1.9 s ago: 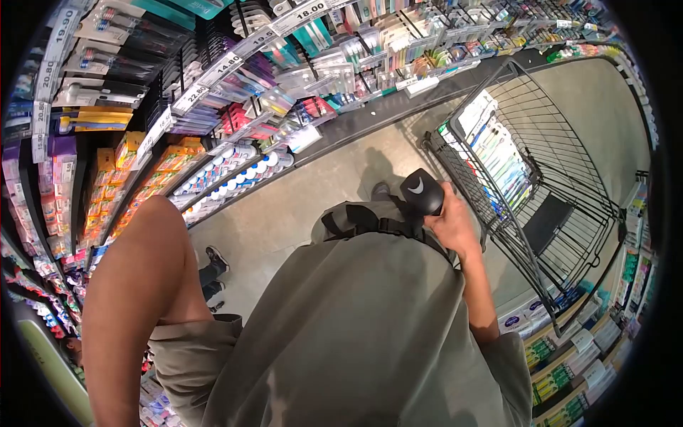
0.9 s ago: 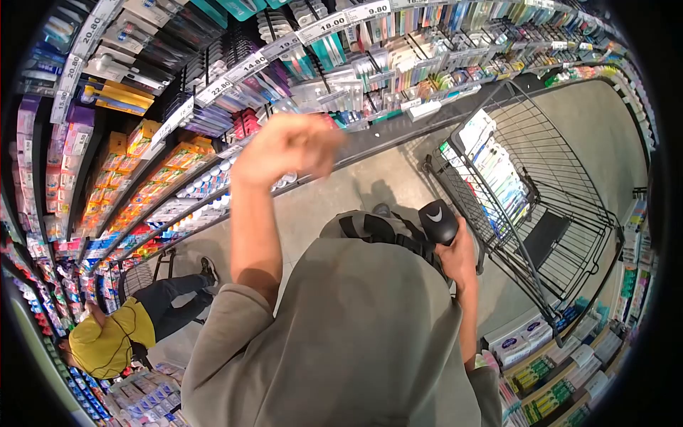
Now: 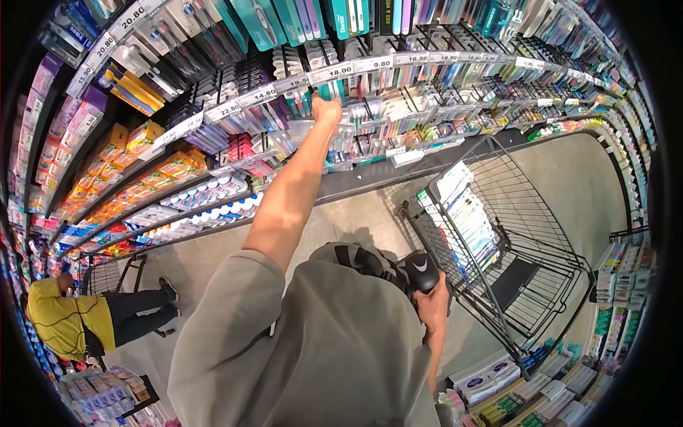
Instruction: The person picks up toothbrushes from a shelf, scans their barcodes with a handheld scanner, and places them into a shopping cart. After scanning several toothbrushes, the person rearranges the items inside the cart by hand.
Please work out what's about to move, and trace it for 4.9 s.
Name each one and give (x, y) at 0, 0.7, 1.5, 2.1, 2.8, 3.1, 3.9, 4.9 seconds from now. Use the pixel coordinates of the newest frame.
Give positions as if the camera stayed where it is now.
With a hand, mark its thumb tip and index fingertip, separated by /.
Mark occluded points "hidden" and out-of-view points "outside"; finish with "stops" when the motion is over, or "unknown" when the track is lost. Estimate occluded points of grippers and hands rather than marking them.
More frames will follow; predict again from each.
black handheld barcode scanner: (420, 271) (419, 258) (411, 260) (406, 263) (415, 255) (398, 265) (419, 266) (512, 287)
white and turquoise toothbrush pack: (331, 91) (336, 94) (346, 108) (361, 171) (373, 194) (370, 198) (409, 198) (469, 219)
left hand: (333, 101)/(313, 91) (335, 95)/(325, 93) (337, 102)/(335, 110) (353, 165)/(360, 168) (355, 175)/(389, 187) (347, 181)/(384, 188) (388, 184)/(421, 192) (472, 225)/(461, 210)
right hand: (416, 292)/(431, 269) (416, 279)/(429, 257) (410, 281)/(422, 263) (403, 282)/(415, 261) (401, 275)/(416, 250) (389, 285)/(403, 259) (414, 284)/(429, 260) (507, 292)/(513, 285)

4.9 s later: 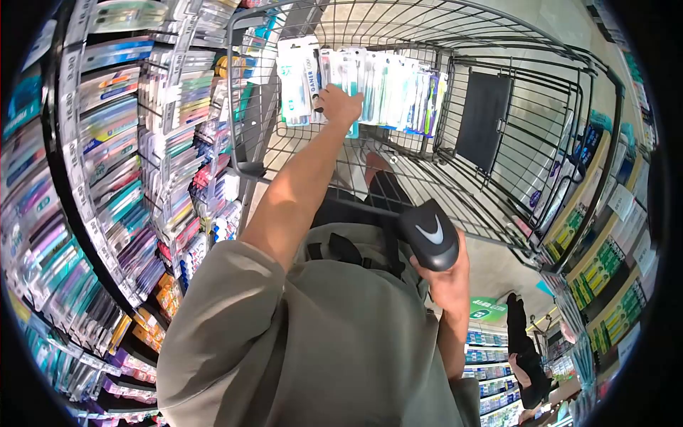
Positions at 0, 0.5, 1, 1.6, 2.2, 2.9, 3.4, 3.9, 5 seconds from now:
black handheld barcode scanner: (429, 235) (442, 220) (431, 216) (324, 253) (278, 295) (282, 306) (277, 303) stops
white and turquoise toothbrush pack: (350, 94) (328, 70) (330, 70) (326, 76) stops
white and teal twin toothbrush pack: (135, 222) (135, 222) (135, 222) (135, 222) (135, 222) (133, 220) (142, 230) (159, 244) (213, 245)
left hand: (361, 98)/(332, 92) (339, 74)/(312, 62) (336, 81)/(314, 66) (214, 150)/(214, 155) (138, 225)/(133, 235) (131, 222)/(131, 228) (135, 239)/(135, 241) (157, 251)/(158, 250) (202, 242)/(205, 235)
right hand: (412, 260)/(434, 224) (427, 246)/(445, 208) (416, 244)/(435, 206) (326, 276)/(331, 246) (282, 310)/(278, 289) (282, 320)/(284, 298) (280, 318)/(279, 295) stops

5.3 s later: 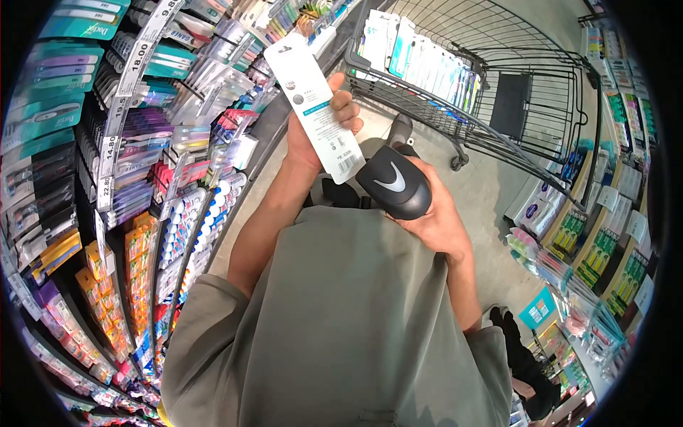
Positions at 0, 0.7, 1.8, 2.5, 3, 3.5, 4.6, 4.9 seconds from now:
black handheld barcode scanner: (394, 183) (483, 124) (520, 117) (514, 118) (513, 116) (508, 111) (479, 113) (484, 120)
black wire shopping cart: (470, 80) (470, 80) (470, 80) (470, 80) (470, 80) (470, 80) (484, 74) (484, 75)
white and teal twin toothbrush pack: (315, 108) (393, 34) (408, 67) (403, 67) (397, 65) (401, 62) (362, 125) (362, 125)
left hand: (314, 85)/(340, 75) (405, 14)/(410, 15) (422, 49)/(415, 41) (420, 71)/(425, 63) (418, 67)/(421, 59) (422, 71)/(425, 66) (396, 95)/(396, 76) (389, 102)/(393, 79)
right hand: (393, 215)/(403, 160) (477, 153)/(489, 111) (522, 128)/(520, 111) (514, 130)/(514, 110) (514, 128)/(515, 109) (510, 125)/(510, 103) (470, 130)/(480, 109) (472, 132)/(484, 118)

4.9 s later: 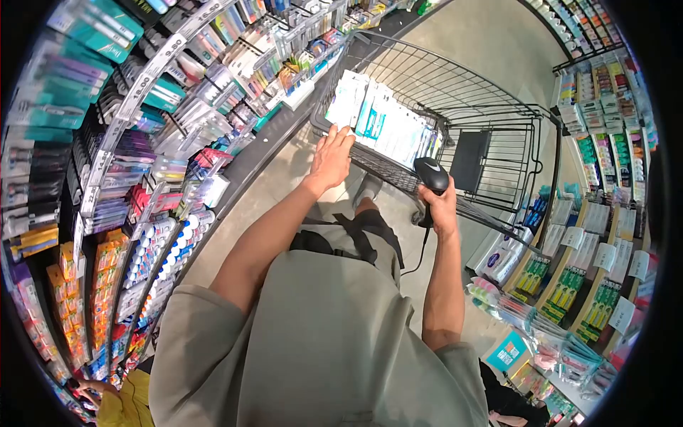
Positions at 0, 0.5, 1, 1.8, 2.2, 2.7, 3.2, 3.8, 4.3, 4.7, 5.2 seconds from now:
black handheld barcode scanner: (431, 175) (427, 190) (418, 216) (381, 260) (367, 269) (356, 276) (355, 277) (355, 277) (326, 291) (278, 314) (278, 307)
black wire shopping cart: (438, 133) (426, 145) (426, 168) (401, 201) (386, 208) (381, 211) stops
purple and pink toothbrush pack: hidden hidden (132, 161) (132, 161) (132, 161) (132, 159) (133, 161) (144, 175) (184, 216) (186, 230) (231, 248)
left hand: (346, 158)/(352, 137) (330, 182)/(345, 150) (318, 208)/(331, 171) (293, 236)/(297, 215) (166, 187)/(155, 189) (138, 156)/(127, 165) (139, 157)/(132, 166) (149, 180)/(144, 178) (189, 210)/(197, 206) (196, 213)/(208, 222) (238, 243)/(267, 252)
right hand: (419, 187)/(432, 174) (415, 201)/(428, 192) (408, 229)/(415, 216) (373, 273)/(383, 256) (358, 280)/(368, 265) (347, 287)/(356, 272) (345, 287)/(356, 273) (345, 289)/(356, 274) (311, 305)/(329, 282) (265, 335)/(289, 299) (270, 329)/(293, 293)

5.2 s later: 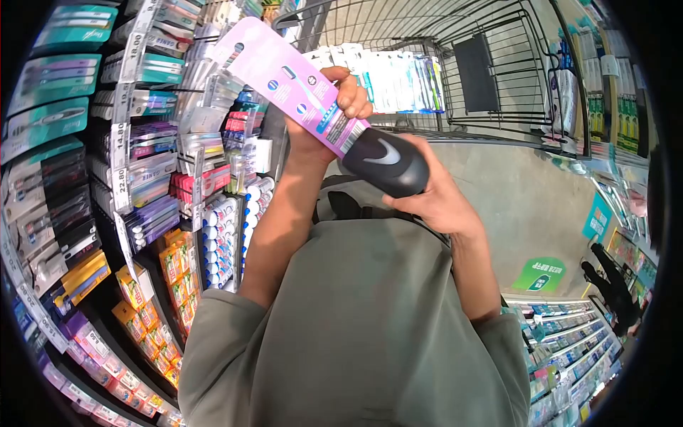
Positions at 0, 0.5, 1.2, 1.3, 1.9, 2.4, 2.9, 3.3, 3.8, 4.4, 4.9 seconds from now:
black handheld barcode scanner: (385, 162) (457, 119) (493, 115) (493, 116) (492, 125) (497, 126) (494, 120) stops
purple and pink toothbrush pack: (293, 88) (363, 70) (374, 65) (376, 66) (398, 75) (399, 72) (385, 68) (370, 65) (370, 65) (370, 66) (366, 70)
left hand: (301, 86)/(341, 69) (358, 70)/(359, 72) (367, 72)/(361, 68) (368, 73)/(361, 69) (416, 95)/(410, 77) (410, 98)/(408, 81) (398, 84)/(397, 78) (384, 79)/(382, 69) (384, 81)/(384, 68) (388, 84)/(386, 77) (383, 89)/(381, 79)
right hand: (388, 200)/(394, 136) (459, 148)/(460, 105) (496, 132)/(493, 104) (497, 133)/(494, 105) (495, 145)/(492, 112) (500, 144)/(497, 115) (496, 139)/(493, 109) (493, 135)/(490, 114) (493, 136)/(490, 115) (494, 143)/(491, 112) (493, 139)/(489, 108)

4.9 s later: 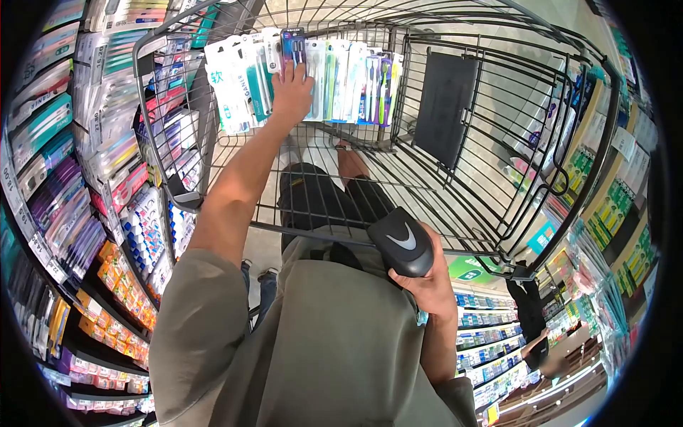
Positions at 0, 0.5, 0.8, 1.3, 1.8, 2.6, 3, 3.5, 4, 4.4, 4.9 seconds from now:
black handheld barcode scanner: (401, 242) (394, 241) (355, 248) (256, 270) (200, 296) (196, 301) (209, 298) (214, 293) (203, 295) (202, 294) (213, 311)
white Ganer toothbrush pack: hidden hidden (72, 221) (72, 221) (72, 221) (72, 221) (74, 214) (75, 214) (85, 236) (122, 251) (142, 250)
left hand: (308, 96)/(308, 83) (303, 105)/(309, 95) (268, 148)/(273, 145) (176, 215)/(176, 212) (124, 240)/(119, 238) (88, 246)/(86, 242) (73, 220)/(70, 222) (68, 218)/(70, 221) (78, 240)/(77, 238) (112, 246)/(110, 236) (107, 241)/(132, 230)
right hand: (389, 274)/(415, 220) (382, 274)/(407, 221) (344, 282)/(370, 227) (257, 297)/(264, 252) (212, 316)/(193, 278) (206, 316)/(191, 287) (214, 315)/(208, 284) (218, 310)/(214, 279) (210, 311)/(201, 281) (210, 312)/(200, 280) (218, 330)/(214, 296)

